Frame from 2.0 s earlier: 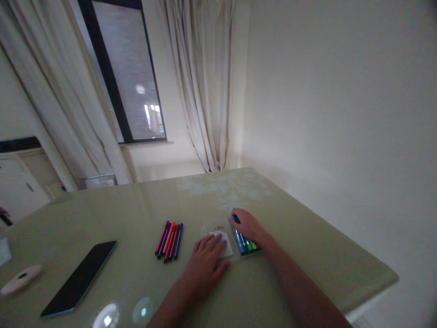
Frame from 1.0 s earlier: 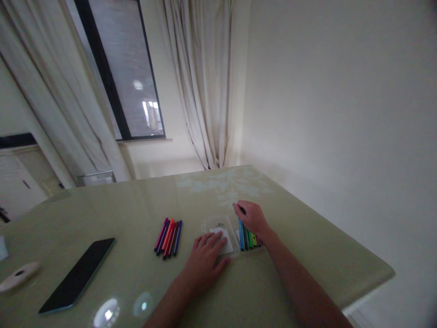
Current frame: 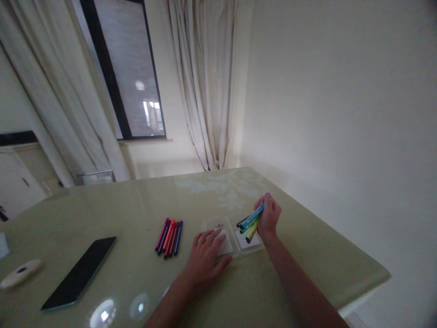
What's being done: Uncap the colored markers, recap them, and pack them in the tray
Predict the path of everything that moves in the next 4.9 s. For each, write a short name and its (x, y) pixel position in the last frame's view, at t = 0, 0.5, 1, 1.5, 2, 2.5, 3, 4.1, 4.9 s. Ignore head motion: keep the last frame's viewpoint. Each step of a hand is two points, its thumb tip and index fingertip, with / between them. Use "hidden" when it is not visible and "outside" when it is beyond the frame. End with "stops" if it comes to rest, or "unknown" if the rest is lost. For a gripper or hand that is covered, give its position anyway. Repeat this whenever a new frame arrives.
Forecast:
clear plastic marker tray: (234, 237) (234, 237) (234, 237) (234, 237) (234, 237) (235, 239) (240, 234) (251, 226) (251, 226)
light blue marker: (252, 216) (212, 245) (191, 231) (195, 235) (185, 229) (181, 229) (186, 232) (196, 239) (196, 254)
dark green marker: (249, 220) hidden hidden hidden hidden hidden hidden (177, 236) (182, 230)
yellow-green marker: (252, 231) (231, 230) (211, 229) (192, 228) (183, 224) (178, 226) (180, 225) (175, 232) (175, 232)
bright green marker: (249, 226) (216, 226) (186, 225) (190, 223) (180, 221) (176, 221) (178, 220) (173, 225) (173, 225)
left hand: (229, 253)/(227, 236) (230, 254)/(227, 245) (183, 237)/(183, 223) (196, 236)/(191, 224) (181, 234)/(182, 222) (179, 230)/(175, 226) (185, 232)/(181, 231) (200, 238)/(201, 237) (181, 233)/(178, 234)
right hand: (268, 194)/(262, 206) (212, 210)/(214, 225) (209, 216)/(207, 209) (210, 219)/(207, 214) (214, 226)/(211, 218) (216, 223)/(214, 217) (220, 224)/(215, 217) (214, 222)/(210, 222) (218, 221)/(212, 222)

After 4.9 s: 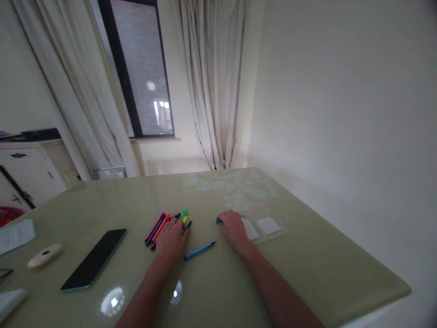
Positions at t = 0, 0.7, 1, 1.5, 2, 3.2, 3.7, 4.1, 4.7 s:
dark green marker: (188, 227) (191, 225) (200, 238) (206, 247) (201, 253) stops
yellow-green marker: (184, 221) (184, 221) (184, 221) (184, 221) (197, 231) (198, 250) stops
bright green marker: (183, 217) (183, 217) (183, 217) (183, 217) (183, 217) (185, 225) (204, 223) (205, 228) (197, 240)
dark green marker cap: hidden (229, 210) (222, 220) stops
left hand: (186, 230)/(184, 230) (195, 223)/(194, 227) (203, 236)/(201, 239) (211, 248)/(209, 244) (196, 232)/(193, 234) (185, 229)/(183, 228) (198, 226)/(201, 227) (206, 229)/(209, 230) (199, 238)/(199, 240)
right hand: (223, 220)/(217, 221) (229, 211)/(223, 211) (222, 223)/(218, 223) (222, 225)/(221, 225) (214, 225)/(211, 218) (221, 226)/(219, 225) (217, 219)/(213, 218) (212, 228)/(211, 227) (223, 228)/(223, 226)

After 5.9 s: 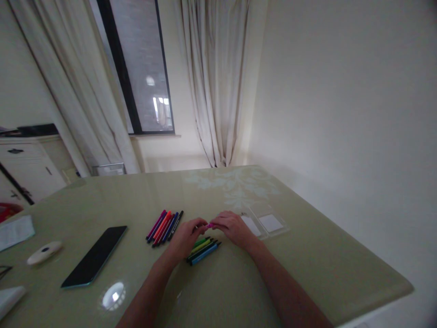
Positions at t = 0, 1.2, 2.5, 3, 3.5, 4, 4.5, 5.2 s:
pink marker: (204, 227) (194, 231) hidden hidden (195, 242) stops
black marker: (175, 226) (175, 226) (203, 226) (206, 225) (203, 228) (194, 237) stops
dark blue marker: (169, 229) (169, 229) (169, 229) (169, 229) (169, 229) (169, 229) (175, 221) (204, 226)
left hand: (208, 226)/(209, 230) (197, 226)/(196, 232) (204, 224)/(205, 227) (200, 236)/(205, 230) (200, 234)/(203, 229) (200, 233)/(194, 238) (176, 225)/(173, 224) (202, 224)/(202, 230)
right hand: (211, 227)/(209, 227) (228, 215)/(226, 215) (209, 226)/(206, 227) (211, 224)/(208, 224) (218, 218)/(214, 219) (223, 226)/(221, 225) (221, 225)/(221, 225) (212, 226)/(208, 225)

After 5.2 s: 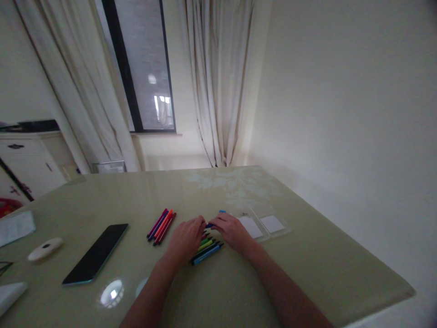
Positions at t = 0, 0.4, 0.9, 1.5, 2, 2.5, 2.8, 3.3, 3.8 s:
dark blue marker: (206, 226) (193, 231) (191, 238) stops
dark red marker: (167, 228) (167, 228) (173, 218) (190, 211) (186, 220) (190, 230) (188, 233) stops
red marker: (163, 230) (163, 230) (163, 230) (163, 230) (163, 230) (163, 230) (168, 226) (176, 222) (189, 217)
dark blue marker cap: hidden (232, 207) (214, 211) (213, 211) (212, 212) (212, 212) (212, 212) (212, 212) hidden
dark red marker cap: hidden hidden hidden hidden (220, 196) (212, 212) (213, 214) hidden hidden
left hand: (203, 224)/(203, 230) (193, 228)/(192, 232) (174, 225)/(172, 223) (190, 216)/(191, 218) (182, 220)/(181, 227) (191, 230)/(187, 235) (174, 220)/(173, 222) (173, 222)/(172, 223) (189, 216)/(189, 220)
right hand: (213, 226)/(210, 225) (231, 206)/(229, 205) (214, 212)/(213, 212) (193, 221)/(188, 213) (219, 198)/(217, 199) (213, 215)/(211, 215) (214, 216)/(212, 215) (215, 214)/(214, 213) (206, 209)/(203, 212)

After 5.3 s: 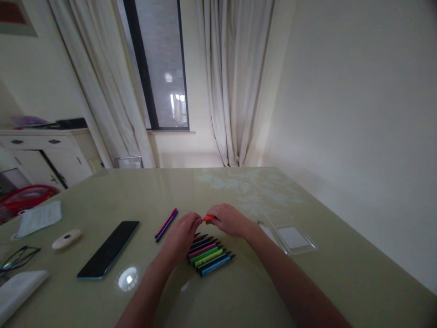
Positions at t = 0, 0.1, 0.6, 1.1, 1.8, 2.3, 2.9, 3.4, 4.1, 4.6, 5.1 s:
orange marker: (203, 220) (203, 219) (197, 221) (180, 234) (187, 239) stops
dark purple marker: (167, 226) (167, 226) (167, 226) (167, 226) (167, 226) (173, 221) (201, 219) (182, 232) stops
magenta marker: (166, 223) (166, 223) (166, 223) (166, 223) (166, 223) (166, 223) (166, 223) (166, 223) (185, 214) (182, 212) (172, 234)
orange marker cap: hidden hidden (212, 214) (225, 221) stops
dark purple marker cap: hidden hidden hidden hidden hidden hidden (208, 214) (225, 225) stops
magenta marker cap: hidden hidden hidden hidden hidden hidden hidden hidden hidden (224, 199) (230, 221)
left hand: (201, 220)/(201, 227) (196, 218)/(198, 226) (193, 218)/(194, 227) (183, 230)/(180, 234) (194, 238)/(190, 239) (170, 226)/(167, 228) (198, 219)/(199, 224) (183, 228)/(182, 232) (181, 218)/(182, 220) (182, 213)/(182, 220) (180, 227)/(174, 232)
right hand: (207, 223)/(209, 223) (212, 218)/(211, 221) (214, 214)/(212, 217) (228, 224)/(224, 226) (230, 226)/(226, 225) (222, 220)/(225, 219) (210, 215)/(207, 216) (230, 229)/(224, 227) (218, 220)/(219, 212) (223, 203)/(221, 205) (228, 218)/(229, 223)

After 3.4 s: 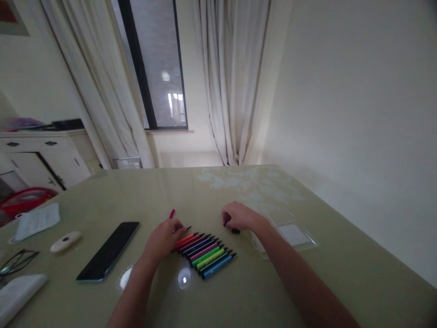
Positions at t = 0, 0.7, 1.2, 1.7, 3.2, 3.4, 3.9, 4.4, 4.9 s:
clear plastic marker tray: (279, 235) (279, 235) (279, 235) (279, 235) (280, 234) (278, 234) (269, 231) (263, 227) (264, 229)
light blue marker: (218, 266) (218, 266) (218, 266) (218, 266) (222, 249) (220, 248) (216, 249) (212, 238) (210, 234)
dark green marker: (216, 262) (216, 262) (216, 262) (216, 262) (220, 246) (219, 244) (213, 247) (210, 236) (208, 231)
yellow-green marker: (212, 258) (212, 258) (212, 258) (212, 258) hidden hidden (210, 243) (208, 234) (207, 229)
bright green marker: (208, 255) (208, 255) (208, 255) (208, 255) hidden hidden (208, 240) (206, 231) hidden
pink marker: (205, 251) (205, 251) (205, 251) (205, 251) hidden hidden (207, 236) (204, 228) hidden
orange marker: (185, 240) (185, 240) (185, 240) (185, 240) (178, 241) (178, 239) (175, 238) (175, 232) (176, 224)
dark purple marker: (183, 231) (185, 232) (185, 232) (185, 232) (173, 241) (171, 239) (168, 237) (168, 232) (168, 225)
magenta marker: (171, 215) (185, 214) (182, 212) (174, 233) (169, 241) (168, 239) (166, 236) (166, 230) (167, 222)
magenta marker cap: hidden hidden (224, 198) (230, 220) (225, 227) stops
left hand: (184, 227)/(182, 231) (181, 217)/(183, 219) (182, 212)/(182, 219) (181, 226)/(174, 231) (226, 244)/(212, 222) (225, 240)/(211, 219) (219, 245)/(200, 221) (215, 234)/(198, 213) (213, 233)/(203, 213)
right hand: (230, 227)/(225, 226) (219, 219)/(219, 211) (223, 202)/(222, 204) (229, 216)/(229, 222) (265, 218)/(268, 214) (265, 219)/(267, 215) (263, 214)/(263, 213) (259, 213)/(259, 213) (259, 213)/(259, 214)

